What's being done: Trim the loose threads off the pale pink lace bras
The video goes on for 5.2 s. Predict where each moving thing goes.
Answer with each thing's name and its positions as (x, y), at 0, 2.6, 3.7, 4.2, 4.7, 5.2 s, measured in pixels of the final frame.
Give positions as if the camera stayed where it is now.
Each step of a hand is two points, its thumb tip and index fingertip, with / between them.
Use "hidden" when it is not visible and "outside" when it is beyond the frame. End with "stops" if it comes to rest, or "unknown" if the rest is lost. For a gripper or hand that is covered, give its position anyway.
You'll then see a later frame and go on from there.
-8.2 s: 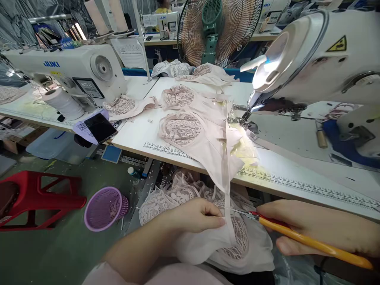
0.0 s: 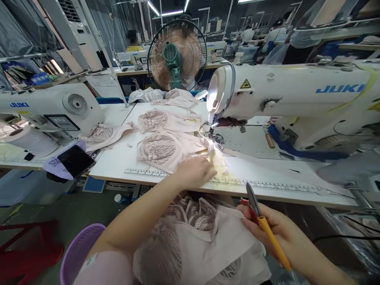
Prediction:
scissors with orange and red handles: (262, 222) (220, 204) hidden (214, 195) (215, 200) (214, 201)
pale pink lace bra: (208, 249) (194, 201) (197, 193) (194, 192) (194, 191) (195, 194)
pale pink lace bra: (172, 153) (155, 141) stops
left hand: (215, 172)/(211, 171) (180, 184)/(186, 182) (180, 186)/(186, 181) (176, 184)/(186, 180) stops
right hand: (239, 216)/(246, 225) (219, 206)/(205, 204) unknown

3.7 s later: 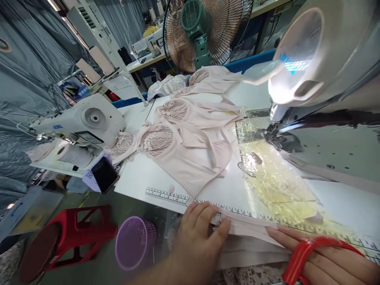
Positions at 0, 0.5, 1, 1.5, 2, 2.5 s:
scissors with orange and red handles: hidden (291, 270) (293, 278) (290, 280) (288, 276) (287, 277)
pale pink lace bra: (249, 249) (244, 244) (244, 241) (246, 251) (246, 253) (245, 249)
left hand: (218, 229)/(228, 222) (211, 225)/(227, 219) (213, 224)/(227, 217) (211, 226)/(227, 219) (216, 236)/(227, 222) (213, 230)/(227, 220)

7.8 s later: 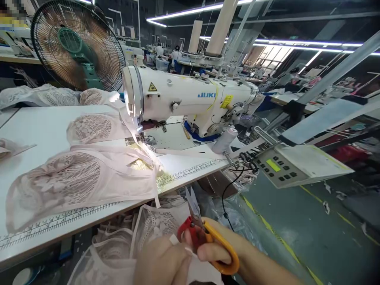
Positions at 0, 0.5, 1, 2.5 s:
pale pink lace bra: hidden (189, 268) (180, 252) (184, 256)

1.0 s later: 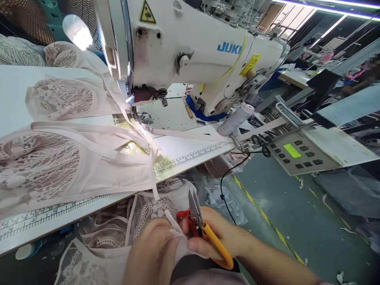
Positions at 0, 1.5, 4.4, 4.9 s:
scissors with orange and red handles: (202, 226) (203, 234) hidden hidden
pale pink lace bra: (181, 249) (186, 252) (185, 261) (189, 259)
left hand: (172, 236)/(181, 240) (172, 245)/(178, 246) (194, 229)/(185, 241) (198, 231)/(186, 244)
right hand: (187, 247)/(195, 240) (180, 237)/(194, 244) unknown

